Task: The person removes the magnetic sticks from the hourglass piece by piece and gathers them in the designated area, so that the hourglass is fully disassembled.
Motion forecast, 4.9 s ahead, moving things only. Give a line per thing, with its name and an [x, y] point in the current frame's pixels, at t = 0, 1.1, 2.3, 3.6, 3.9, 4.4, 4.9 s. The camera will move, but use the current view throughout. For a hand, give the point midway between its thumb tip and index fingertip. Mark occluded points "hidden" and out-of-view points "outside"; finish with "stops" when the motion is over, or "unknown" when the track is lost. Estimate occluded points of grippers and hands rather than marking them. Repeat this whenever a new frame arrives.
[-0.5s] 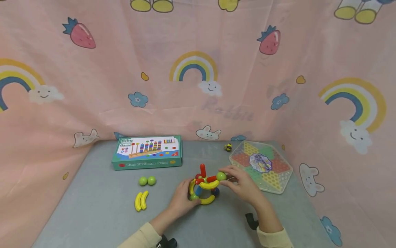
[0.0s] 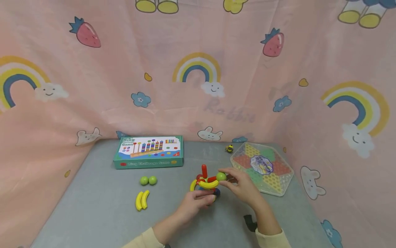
yellow curved magnetic stick: [209, 185] [203, 194] [184, 177] [154, 192] [150, 196] stops
left hand: [219, 192] [208, 184] [193, 172] [165, 191] [160, 196] [160, 197] [175, 195]

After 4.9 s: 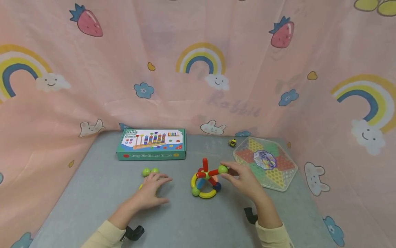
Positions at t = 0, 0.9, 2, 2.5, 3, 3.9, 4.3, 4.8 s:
green magnetic ball: [223, 170] [225, 171] [220, 181] [218, 183] [210, 184] [205, 181] [202, 177] [193, 174]
red magnetic stick: [205, 165] [205, 165] [214, 168] [219, 169] [219, 173] stops
red magnetic stick: [201, 175] [201, 175] [203, 171] [208, 168] stops
red magnetic stick: [213, 173] [213, 173] [214, 179] [214, 178] hidden hidden [208, 181] [208, 181]
left hand: [177, 188] [205, 185] [201, 175] [198, 172] [208, 171] [215, 179] [213, 176] [203, 173]
right hand: [225, 169] [227, 171] [220, 181] [225, 179] [222, 184] stops

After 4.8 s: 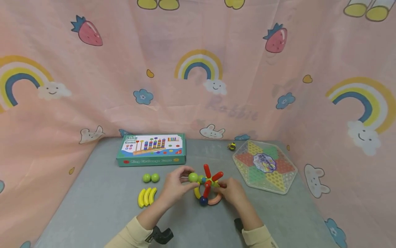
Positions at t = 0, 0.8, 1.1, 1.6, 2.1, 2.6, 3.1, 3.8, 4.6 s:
green magnetic ball: [193, 178] [185, 174] [182, 175] [175, 174] [167, 173] [164, 176] stops
left hand: [203, 176] [195, 174] [191, 173] [184, 173] [176, 173] [172, 175] [172, 176] [193, 183] [208, 187]
right hand: [220, 187] [220, 188] [220, 187] [221, 187] [221, 188] [221, 188] [220, 188] [222, 187] [222, 178]

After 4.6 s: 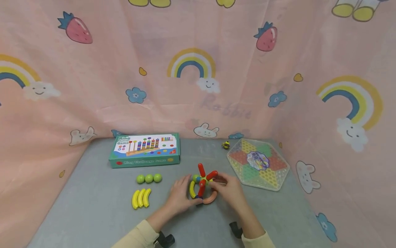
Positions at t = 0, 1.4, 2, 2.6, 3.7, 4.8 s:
magnetic hourglass structure: [203, 189] [202, 190] [199, 192] stops
red magnetic stick: [212, 176] [221, 174] [229, 184] [233, 197] stops
red magnetic stick: [202, 184] [199, 183] [191, 182] [190, 181] stops
left hand: [202, 186] [201, 188] [195, 187] [196, 189] stops
right hand: [216, 176] [224, 171] [233, 180] [237, 193] [239, 188] [216, 170]

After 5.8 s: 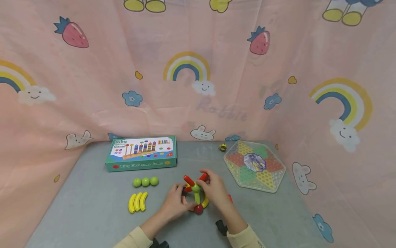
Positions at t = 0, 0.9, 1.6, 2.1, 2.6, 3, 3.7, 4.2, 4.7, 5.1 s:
red magnetic stick: [203, 178] [205, 177] [221, 183] [229, 186] [234, 193] [235, 198] stops
red magnetic stick: [189, 180] [189, 180] [189, 178] [189, 177] [190, 177] [190, 177] [190, 177] [193, 178] [195, 179] [197, 180]
right hand: [204, 175] [208, 174] [225, 182] [234, 185] [239, 192] [240, 197] [243, 192] [237, 182] [230, 176] [214, 174]

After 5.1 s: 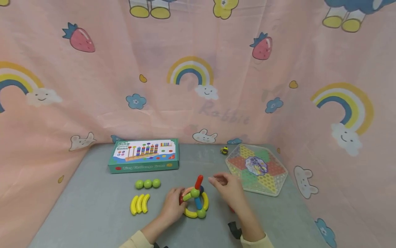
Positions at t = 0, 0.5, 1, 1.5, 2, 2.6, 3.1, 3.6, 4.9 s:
red magnetic stick: [199, 182] [202, 181] [203, 181] [211, 182] [221, 186] [238, 190] [243, 200] [242, 204] [242, 204]
left hand: [193, 195] [193, 195] [193, 195] [193, 196] [194, 197] [194, 191] [201, 198] [200, 198] [206, 193]
right hand: [216, 176] [204, 179] [204, 181] [215, 177] [226, 181] [242, 187] [247, 196] [246, 199] [208, 192]

